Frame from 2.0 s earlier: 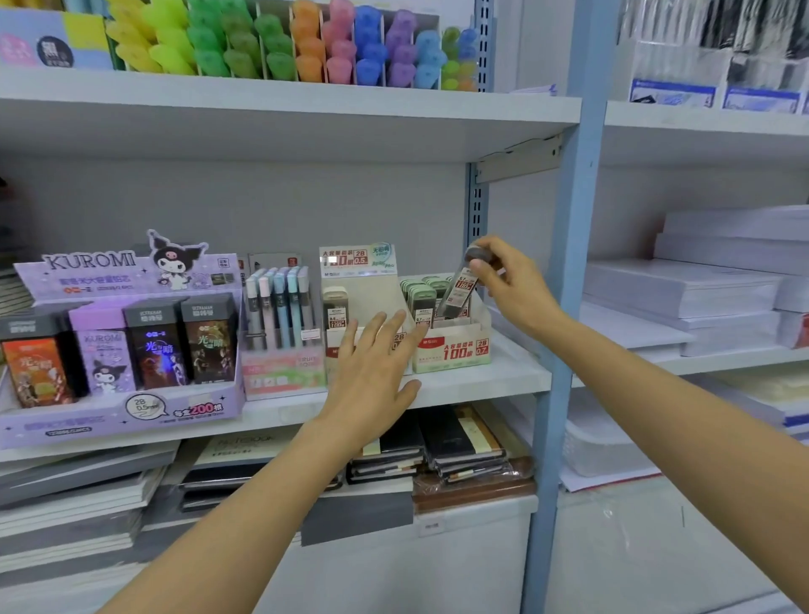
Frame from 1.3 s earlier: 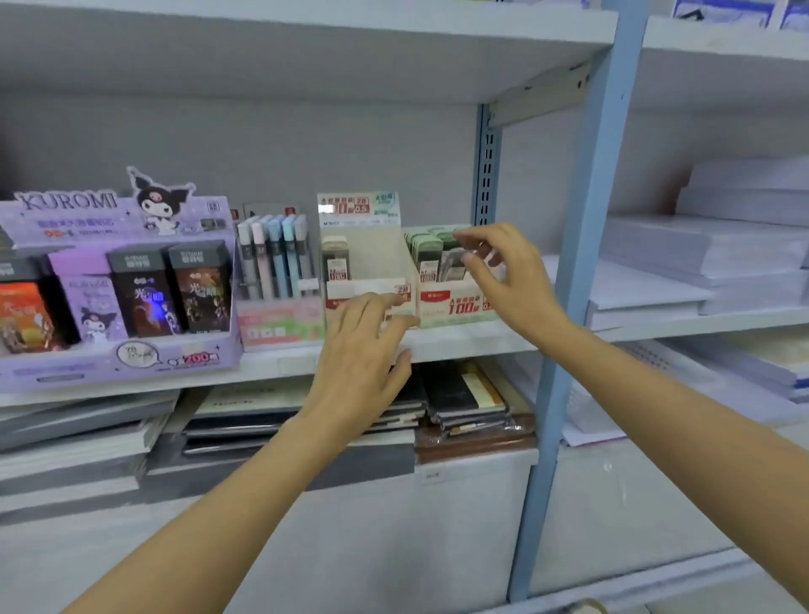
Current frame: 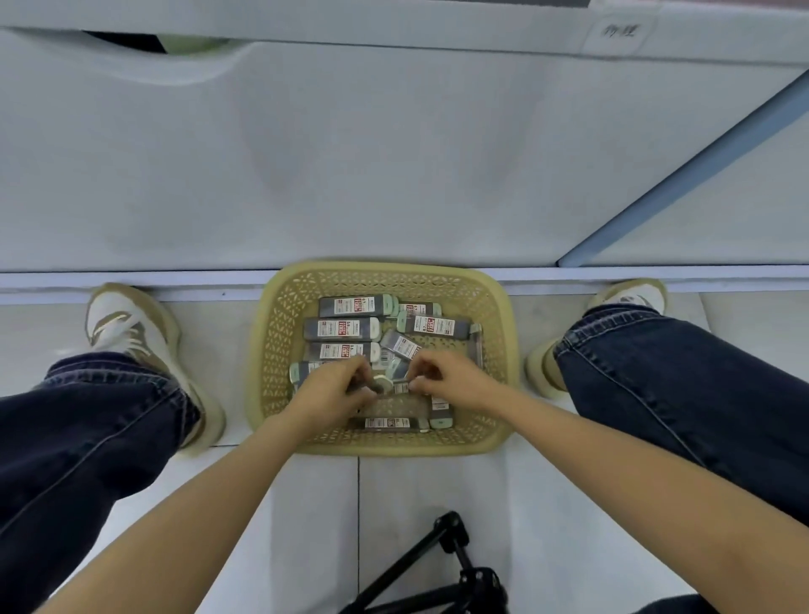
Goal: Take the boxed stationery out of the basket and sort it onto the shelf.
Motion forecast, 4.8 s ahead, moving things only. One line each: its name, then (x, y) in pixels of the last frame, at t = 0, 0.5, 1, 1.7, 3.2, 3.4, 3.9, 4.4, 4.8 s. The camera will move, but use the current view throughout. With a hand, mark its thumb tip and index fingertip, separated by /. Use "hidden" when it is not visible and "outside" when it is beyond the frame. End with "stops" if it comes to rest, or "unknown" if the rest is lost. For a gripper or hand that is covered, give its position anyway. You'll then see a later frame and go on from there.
white-capped pencil lead case: (377, 385) (356, 386) (352, 366) (358, 341) (344, 357) (364, 374) (361, 388) (354, 377) (354, 363)
green-capped pencil lead case: hidden hidden (363, 337) (382, 308) (375, 327) (398, 353) (385, 362) (420, 330) (418, 386)
green-capped pencil lead case: (440, 409) (438, 391) (436, 360) (455, 291) (454, 360) (461, 344) (451, 343) (475, 309) (448, 344)
white-capped pencil lead case: (403, 346) (403, 346) (409, 344) (408, 344) (398, 366) (406, 401) (411, 408) (397, 400) (368, 347)
left hand: (374, 392)/(371, 383) (370, 375)/(366, 378) (361, 365)/(365, 366) (397, 372)/(389, 347) (376, 388)/(369, 378) (381, 413)/(376, 401) (388, 419)/(384, 408) (374, 415)/(371, 409) (380, 385)/(382, 358)
right hand: (409, 385)/(411, 380) (431, 387)/(428, 337) (421, 370)/(421, 344) (434, 295)/(430, 277) (448, 377)/(431, 348) (449, 339)/(438, 328) (435, 330)/(431, 310) (457, 299)/(448, 294) (435, 332)/(420, 323)

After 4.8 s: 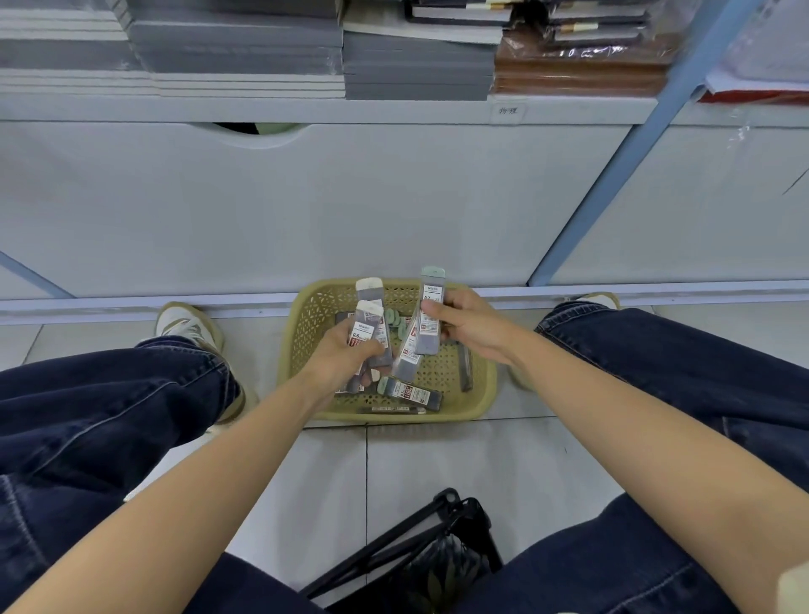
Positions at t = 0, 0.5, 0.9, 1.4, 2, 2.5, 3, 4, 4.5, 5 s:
white-capped pencil lead case: (363, 332) (372, 304) (376, 231) outside outside outside outside outside outside outside
green-capped pencil lead case: (411, 349) (413, 300) (424, 229) outside outside outside hidden hidden hidden hidden
green-capped pencil lead case: (431, 313) (424, 289) (430, 223) outside outside outside hidden hidden hidden hidden
white-capped pencil lead case: (373, 310) (395, 278) (401, 202) outside outside outside outside outside outside outside
left hand: (382, 345)/(384, 329) (404, 309)/(392, 293) (418, 243)/(403, 228) outside outside outside outside outside outside outside
right hand: (421, 305)/(411, 304) (411, 283)/(410, 259) (413, 221)/(422, 193) outside outside outside outside outside outside outside

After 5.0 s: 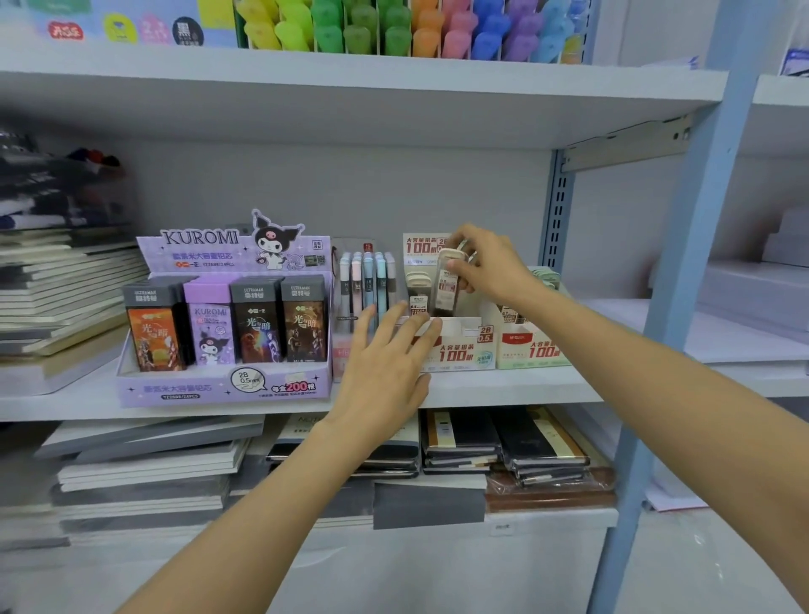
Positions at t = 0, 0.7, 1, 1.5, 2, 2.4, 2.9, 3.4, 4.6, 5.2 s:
white-capped pencil lead case: (446, 282) (444, 298) stops
white-capped pencil lead case: (450, 279) (451, 301) hidden hidden hidden hidden hidden hidden hidden hidden
green-capped pencil lead case: hidden hidden outside outside outside outside outside outside outside (460, 588)
white-capped pencil lead case: hidden hidden outside outside outside outside outside outside outside (481, 538)
green-capped pencil lead case: outside outside outside outside outside outside outside outside outside (523, 531)
green-capped pencil lead case: outside outside outside outside outside outside outside outside outside (508, 517)
left hand: (428, 369)/(436, 313) (416, 441)/(424, 428) outside outside outside outside outside outside outside (497, 559)/(478, 537)
right hand: (446, 259)/(446, 247) (452, 360)/(451, 360) outside outside outside outside outside outside outside (524, 485)/(515, 484)

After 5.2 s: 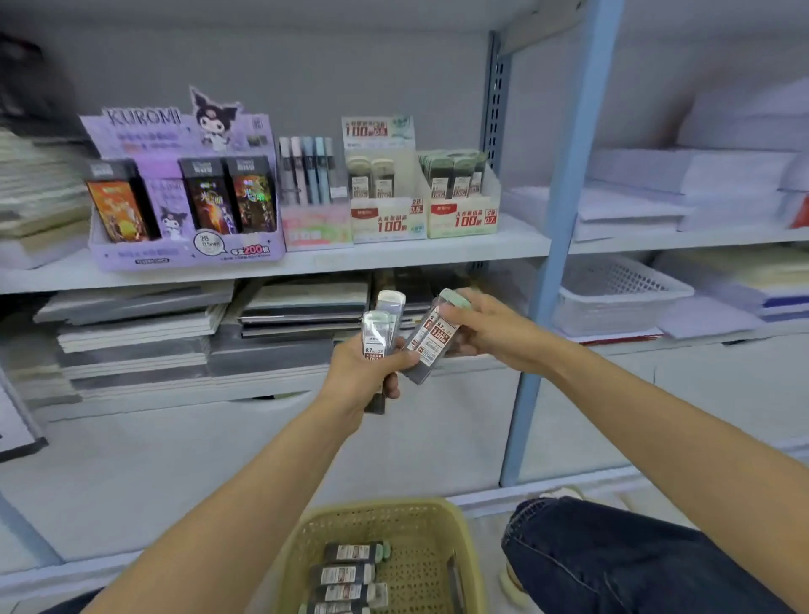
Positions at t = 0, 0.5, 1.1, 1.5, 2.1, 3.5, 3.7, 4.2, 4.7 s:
green-capped pencil lead case: (375, 348) (382, 236) (393, 222) (396, 223) (401, 218) (423, 211) (481, 147) (482, 167) (479, 174)
white-capped pencil lead case: (389, 317) (392, 206) (399, 189) (400, 188) (405, 185) (411, 190) (403, 195) (410, 199) (403, 200)
green-capped pencil lead case: (435, 337) (508, 142) (469, 154) (466, 152) (473, 164) hidden hidden hidden hidden
green-capped pencil lead case: (426, 332) (499, 145) (463, 155) (475, 151) (502, 130) (480, 154) hidden hidden hidden
left hand: (417, 357)/(404, 347) (403, 229)/(407, 234) (405, 206)/(409, 203) (406, 206)/(410, 202) (413, 202)/(415, 198) (429, 203)/(428, 200) (409, 198)/(415, 198) (412, 207)/(416, 199) (408, 205)/(411, 196)
right hand: (437, 308)/(433, 311) (525, 124)/(520, 113) (476, 138)/(468, 127) (475, 136)/(471, 124) (511, 100)/(508, 97) (431, 189)/(431, 184) (498, 125)/(499, 119) (486, 151)/(485, 143) (481, 146)/(492, 113)

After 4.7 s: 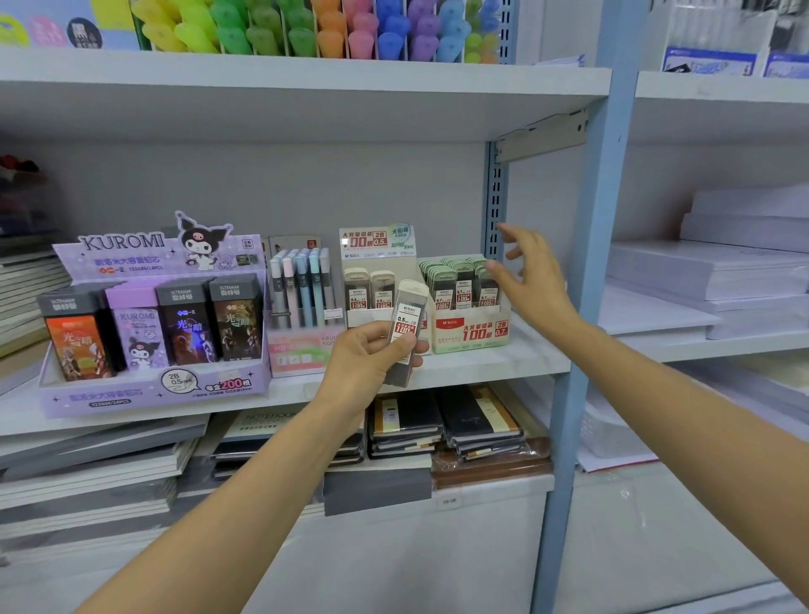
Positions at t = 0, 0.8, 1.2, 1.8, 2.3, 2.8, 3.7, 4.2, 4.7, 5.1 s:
white-capped pencil lead case: (406, 329) (430, 249) (403, 284) (407, 291) stops
left hand: (411, 331)/(414, 320) (383, 364)/(376, 307) (377, 364)/(373, 313) (328, 441)/(340, 418) outside outside outside outside outside outside
right hand: (488, 260)/(497, 226) (440, 226)/(441, 220) (399, 270)/(398, 259) (387, 327)/(377, 316) outside outside outside outside outside outside

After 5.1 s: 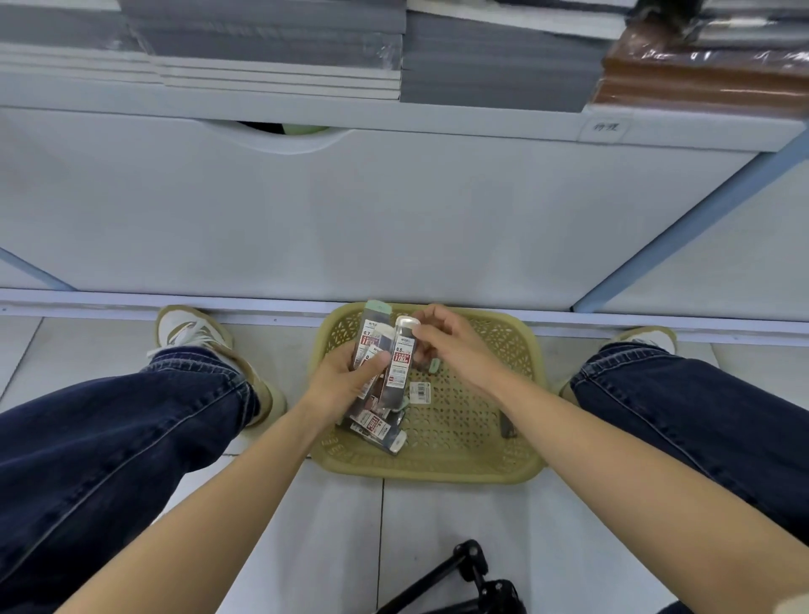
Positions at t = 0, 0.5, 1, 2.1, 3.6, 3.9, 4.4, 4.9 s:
green-capped pencil lead case: (372, 334) (379, 292) outside hidden hidden hidden hidden hidden
white-capped pencil lead case: (375, 354) (397, 322) outside hidden hidden hidden hidden hidden
white-capped pencil lead case: (399, 361) (426, 343) hidden hidden hidden hidden hidden hidden
left hand: (390, 351)/(390, 355) (382, 305)/(399, 313) outside unknown
right hand: (409, 329)/(406, 327) (425, 304)/(424, 299) unknown

